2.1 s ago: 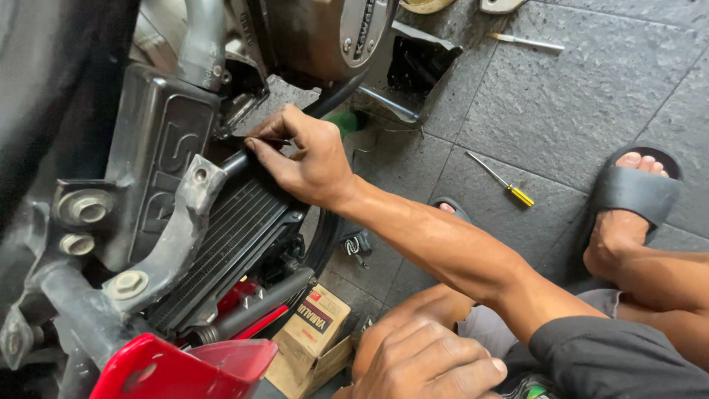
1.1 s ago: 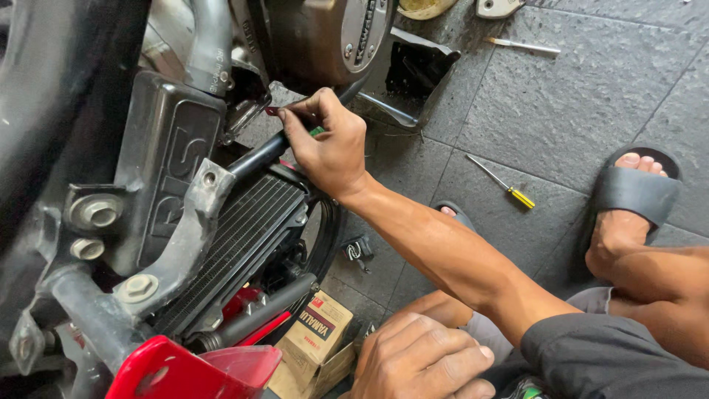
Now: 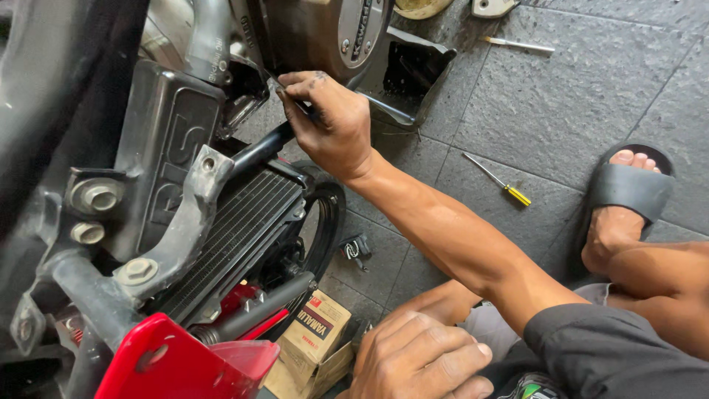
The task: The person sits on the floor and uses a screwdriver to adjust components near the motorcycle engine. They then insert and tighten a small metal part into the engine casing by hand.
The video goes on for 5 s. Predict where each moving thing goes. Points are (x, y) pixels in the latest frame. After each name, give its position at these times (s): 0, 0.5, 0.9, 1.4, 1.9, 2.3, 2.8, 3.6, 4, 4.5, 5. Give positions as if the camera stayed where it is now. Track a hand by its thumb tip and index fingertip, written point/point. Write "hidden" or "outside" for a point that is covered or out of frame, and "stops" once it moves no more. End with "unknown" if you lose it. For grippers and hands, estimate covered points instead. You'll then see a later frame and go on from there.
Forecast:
small flat metal blade: (278, 86) (275, 93) (272, 85) (324, 103) (266, 124) (262, 125) (249, 134) (254, 127) (258, 135) (266, 142) (258, 137)
left hand: (487, 387)/(475, 352) (490, 380)/(478, 350) (485, 377)/(476, 347) (466, 347)/(462, 320) (309, 204)/(285, 177) (287, 174)/(268, 144) (271, 158)/(257, 148) (275, 157)/(258, 145) (271, 162)/(255, 146) (283, 161)/(266, 146) (279, 161)/(261, 143)
right hand: (283, 95)/(291, 89) (283, 113)/(289, 110) (280, 106)/(286, 101) (312, 120)/(308, 99) (268, 119)/(261, 121) (264, 127)/(262, 137) (252, 125)/(248, 127) (256, 122)/(252, 138) (256, 126)/(250, 142) stops

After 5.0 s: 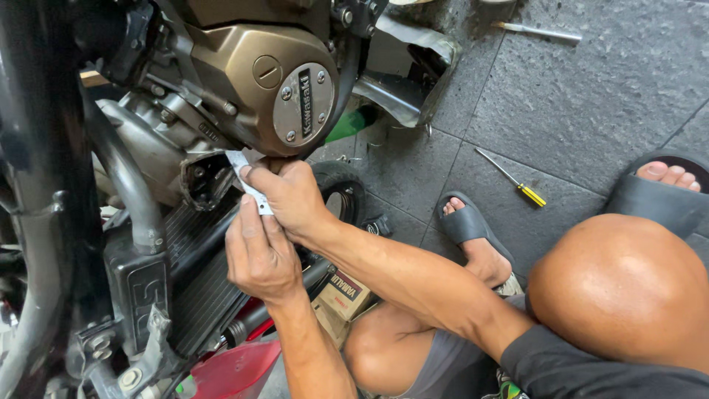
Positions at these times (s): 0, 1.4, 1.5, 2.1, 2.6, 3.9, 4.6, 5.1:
left hand: (265, 207)/(246, 195) (278, 202)/(261, 189) (276, 202)/(258, 189) (272, 203)/(255, 190) (285, 200)/(261, 187) (281, 202)/(254, 188) (277, 206)/(252, 191) (282, 208)/(258, 192)
right hand: (250, 170)/(248, 180) (256, 170)/(253, 167) (254, 167)/(251, 166) (254, 168)/(250, 168) (254, 167)/(254, 176) (255, 170)/(253, 177) (254, 169)/(250, 180) (256, 173)/(253, 183)

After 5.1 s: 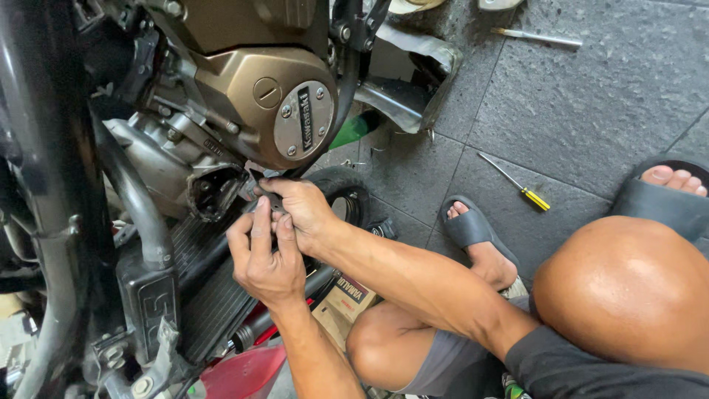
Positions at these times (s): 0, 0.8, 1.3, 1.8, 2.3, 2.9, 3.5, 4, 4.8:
small flat metal blade: (265, 193) (259, 197) (253, 196) (231, 200) (212, 162) hidden hidden hidden hidden
left hand: (287, 215)/(263, 200) (279, 217)/(254, 202) (270, 216)/(247, 201) (259, 229)/(231, 215) (308, 291)/(285, 278) (286, 312)/(271, 293) (287, 316)/(270, 296) (287, 315)/(272, 294) (286, 308)/(270, 289)
right hand: (262, 180)/(258, 190) (252, 179)/(250, 191) (247, 177)/(246, 195) (228, 188)/(229, 200) (233, 175)/(214, 159) (231, 175)/(216, 167) (233, 193)/(215, 190) (239, 198)/(224, 193) (258, 192)/(232, 191)

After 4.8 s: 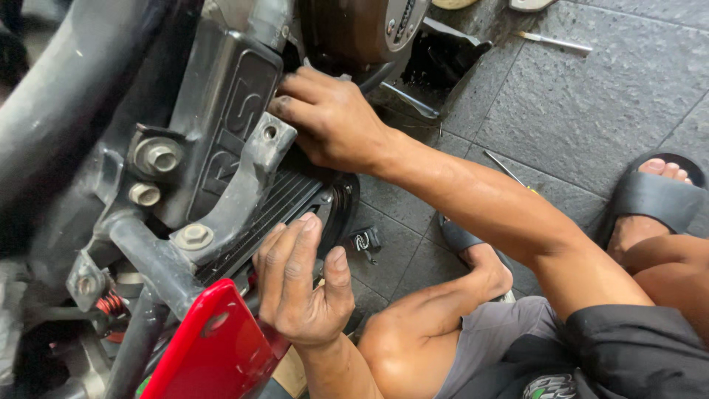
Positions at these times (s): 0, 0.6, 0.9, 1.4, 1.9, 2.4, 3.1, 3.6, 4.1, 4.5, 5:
right hand: (291, 122)/(270, 105) (279, 136)/(266, 108) (295, 125)/(267, 102) (298, 125)/(281, 110) (300, 123)/(278, 101) (297, 130)/(283, 109) (283, 91)/(271, 65) (283, 46)/(281, 18) (274, 75)/(268, 48) (270, 59)/(267, 33) (272, 57)/(271, 30)

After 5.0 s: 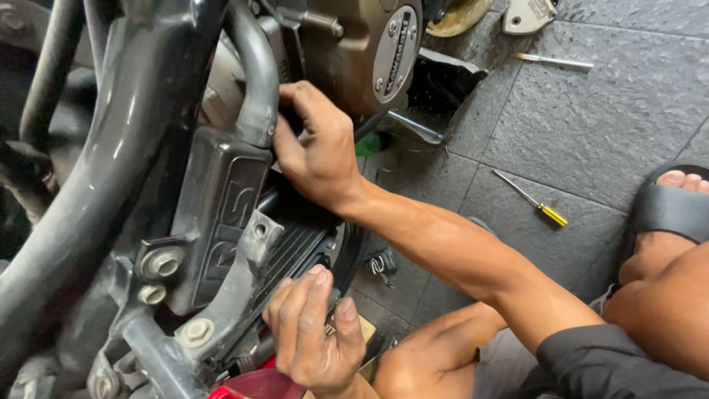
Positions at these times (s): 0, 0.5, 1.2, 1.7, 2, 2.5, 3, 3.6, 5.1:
small flat metal blade: hidden hidden hidden (309, 131) (303, 119) (297, 131) (287, 140) (286, 106) (290, 113)
right hand: (272, 116)/(268, 94) (270, 122)/(267, 102) (276, 162)/(266, 148) (319, 136)/(320, 123) (312, 130)/(315, 113) (311, 142)/(306, 129) (302, 148)/(295, 134) (293, 119)/(298, 105) (313, 129)/(308, 113)

